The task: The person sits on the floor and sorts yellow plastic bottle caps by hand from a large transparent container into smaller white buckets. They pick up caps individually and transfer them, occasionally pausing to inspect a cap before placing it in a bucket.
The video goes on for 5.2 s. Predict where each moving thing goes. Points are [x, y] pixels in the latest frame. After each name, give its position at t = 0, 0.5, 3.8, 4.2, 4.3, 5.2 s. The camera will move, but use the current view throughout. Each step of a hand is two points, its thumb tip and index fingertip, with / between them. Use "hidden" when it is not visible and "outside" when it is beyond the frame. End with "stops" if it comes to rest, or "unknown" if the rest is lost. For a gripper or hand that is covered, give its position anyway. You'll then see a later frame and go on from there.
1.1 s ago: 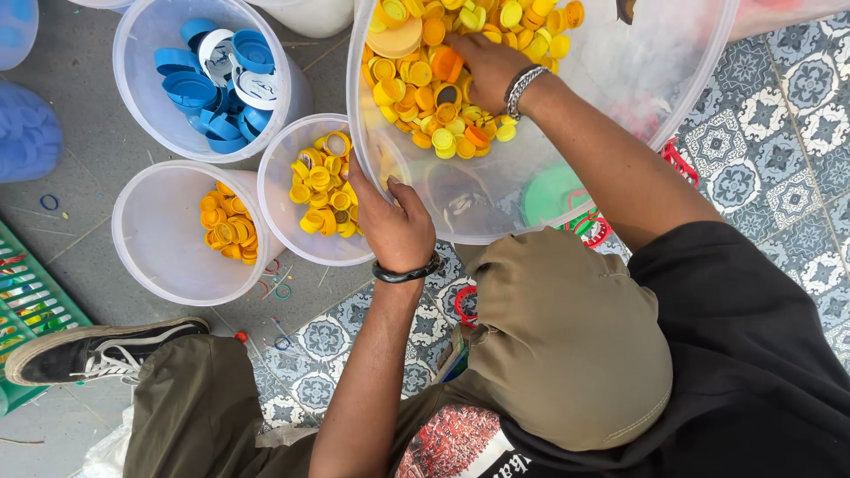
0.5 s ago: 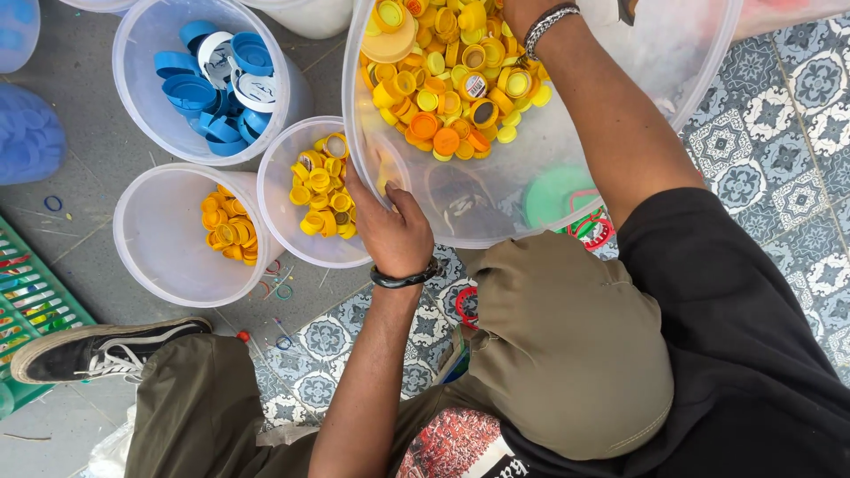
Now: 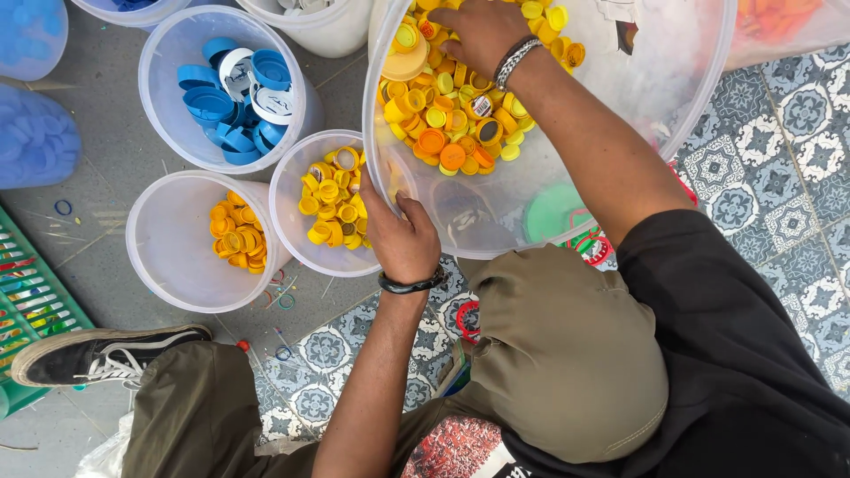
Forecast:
pile of yellow and orange bottle caps: [462, 90] [466, 71] [460, 93] [469, 86] [472, 84] [492, 83]
right hand: [446, 38]/[437, 9] [440, 38]/[434, 6] [497, 54]/[495, 54] unknown

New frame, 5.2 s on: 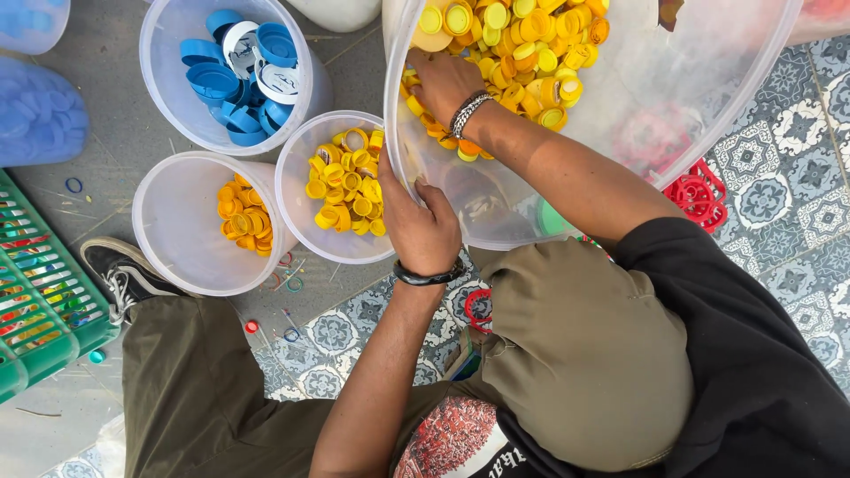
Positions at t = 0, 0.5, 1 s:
right hand: [415, 90]/[412, 63] [414, 86]/[431, 54] [432, 117]/[420, 95]

